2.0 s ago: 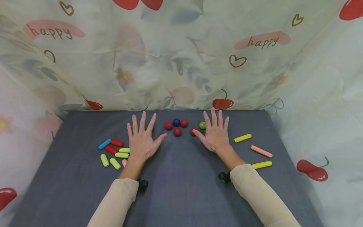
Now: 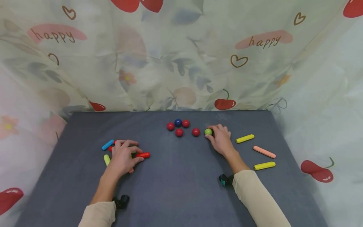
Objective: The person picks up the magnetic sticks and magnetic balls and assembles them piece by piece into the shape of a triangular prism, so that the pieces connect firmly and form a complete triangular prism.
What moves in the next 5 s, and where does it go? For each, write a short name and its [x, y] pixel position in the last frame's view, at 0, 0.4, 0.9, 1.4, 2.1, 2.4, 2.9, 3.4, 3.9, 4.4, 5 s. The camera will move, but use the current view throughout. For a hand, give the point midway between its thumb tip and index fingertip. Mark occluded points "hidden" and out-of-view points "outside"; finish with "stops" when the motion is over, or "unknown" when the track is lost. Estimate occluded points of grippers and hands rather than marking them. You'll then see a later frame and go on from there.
short red magnetic stick: [143, 155] [149, 149] [171, 149] [182, 153] [182, 158] stops
green magnetic ball: [208, 132] [207, 139] [199, 149] [193, 152] [193, 155] [193, 155] [193, 155] [192, 155] [192, 155] stops
red magnetic ball: [171, 127] [171, 127] [171, 127] [171, 127] [171, 127] [171, 127] [168, 127] [163, 145] [170, 156] [170, 156] [170, 160]
left hand: [145, 154] [153, 148] [173, 148] [182, 151] [167, 129] [171, 125] [170, 126] [166, 144] [171, 154] [169, 153] [134, 147]
right hand: [205, 131] [205, 137] [198, 147] [191, 151] [191, 154] [191, 155] stops

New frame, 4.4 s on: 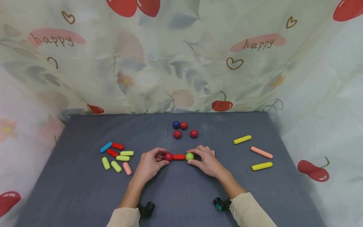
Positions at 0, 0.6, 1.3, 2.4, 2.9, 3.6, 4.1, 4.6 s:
green magnetic ball: [189, 157] [189, 159] [189, 159] [188, 160] [189, 159] [189, 160] [192, 163] [191, 168]
red magnetic ball: [194, 134] [194, 134] [194, 134] [194, 134] [194, 134] [194, 135] [186, 142] [188, 144]
short light green magnetic stick: [127, 153] [127, 153] [136, 144] [171, 149] [171, 151] [171, 151] [176, 151] [180, 151]
left hand: [168, 154] [132, 149] [140, 142] [174, 148] [170, 155] [170, 157] [174, 156] [175, 154]
right hand: [187, 156] [187, 158] [187, 158] [186, 158] [187, 155] [192, 134] [186, 141] [186, 143]

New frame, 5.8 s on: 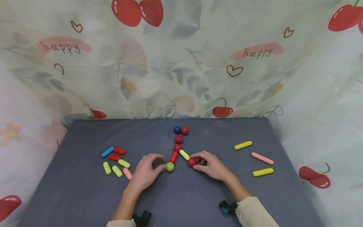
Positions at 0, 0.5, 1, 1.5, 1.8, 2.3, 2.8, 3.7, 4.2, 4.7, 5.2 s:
short light green magnetic stick: [124, 163] [124, 163] [133, 154] [175, 158] [180, 165] [181, 167] stops
short light green magnetic stick: [117, 171] [117, 171] [117, 171] [117, 171] [117, 171] [117, 171] [117, 171] [121, 167] [122, 166] [129, 162] [143, 148]
left hand: [165, 160] [126, 157] [137, 153] [177, 158] [181, 164] [183, 166] [175, 166] [142, 159] [130, 162] [134, 158] [150, 148]

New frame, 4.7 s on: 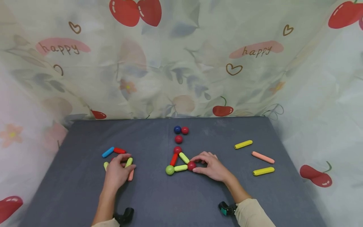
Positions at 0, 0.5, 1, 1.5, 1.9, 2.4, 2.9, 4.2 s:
red magnetic ball: [179, 139] [179, 139] [179, 139] [179, 139] [179, 139] [179, 138] [174, 132] [168, 157]
short light green magnetic stick: [129, 163] [143, 149] [168, 162] [170, 166] [174, 166] [174, 166] [174, 166] hidden
left hand: [134, 158] [150, 148] [172, 161] [174, 164] [170, 141] [180, 136] [176, 133] [172, 166]

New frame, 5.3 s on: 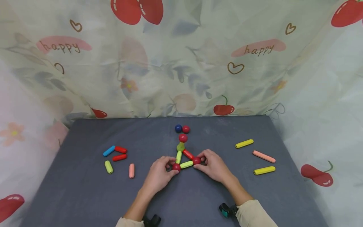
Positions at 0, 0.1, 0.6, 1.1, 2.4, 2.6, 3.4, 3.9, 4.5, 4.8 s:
short pink magnetic stick: [132, 170] [132, 170] [135, 167] [137, 164] [176, 161] [176, 161] [176, 161] [176, 161] [179, 163] [180, 165]
blue magnetic ball: [178, 129] [178, 129] [178, 129] [178, 129] [178, 129] [178, 129] [173, 125] [173, 144] [177, 156] [180, 158]
left hand: [178, 163] [178, 163] [144, 159] [141, 156] [173, 142] [177, 128] [175, 125] [174, 143] [179, 155] [175, 145]

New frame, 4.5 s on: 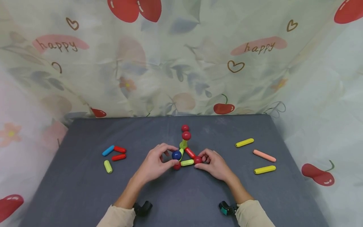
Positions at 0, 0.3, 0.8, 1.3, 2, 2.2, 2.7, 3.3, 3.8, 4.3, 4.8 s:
short red magnetic stick: [190, 153] [189, 152] [186, 150] [178, 148] stops
green magnetic ball: [183, 145] [180, 146] [176, 148] [171, 155] stops
red magnetic ball: [198, 161] [199, 156] [196, 150] [183, 141] stops
red magnetic ball: [177, 166] [179, 168] [184, 169] [192, 157] [194, 156] [194, 156] [194, 156] [194, 156] hidden hidden hidden
red magnetic ball: [187, 136] [183, 136] [177, 136] [170, 146] stops
short light green magnetic stick: [187, 163] [189, 162] [188, 155] [187, 148] stops
short light green magnetic stick: [185, 141] [181, 142] [177, 143] [171, 151] stops
blue magnetic ball: [176, 156] [179, 158] [184, 158] [193, 149] [194, 146] stops
long yellow magnetic stick: [245, 143] [245, 143] [245, 143] [245, 143] [245, 143] [245, 143] [236, 144] [202, 130] [181, 141] [183, 147] [182, 149]
left hand: [179, 154] [174, 144] [178, 143] [173, 153] stops
right hand: [196, 160] [196, 155] [187, 162] [191, 158] [217, 142] [228, 139] [235, 142] [201, 131] [182, 143] [184, 147] [183, 149]

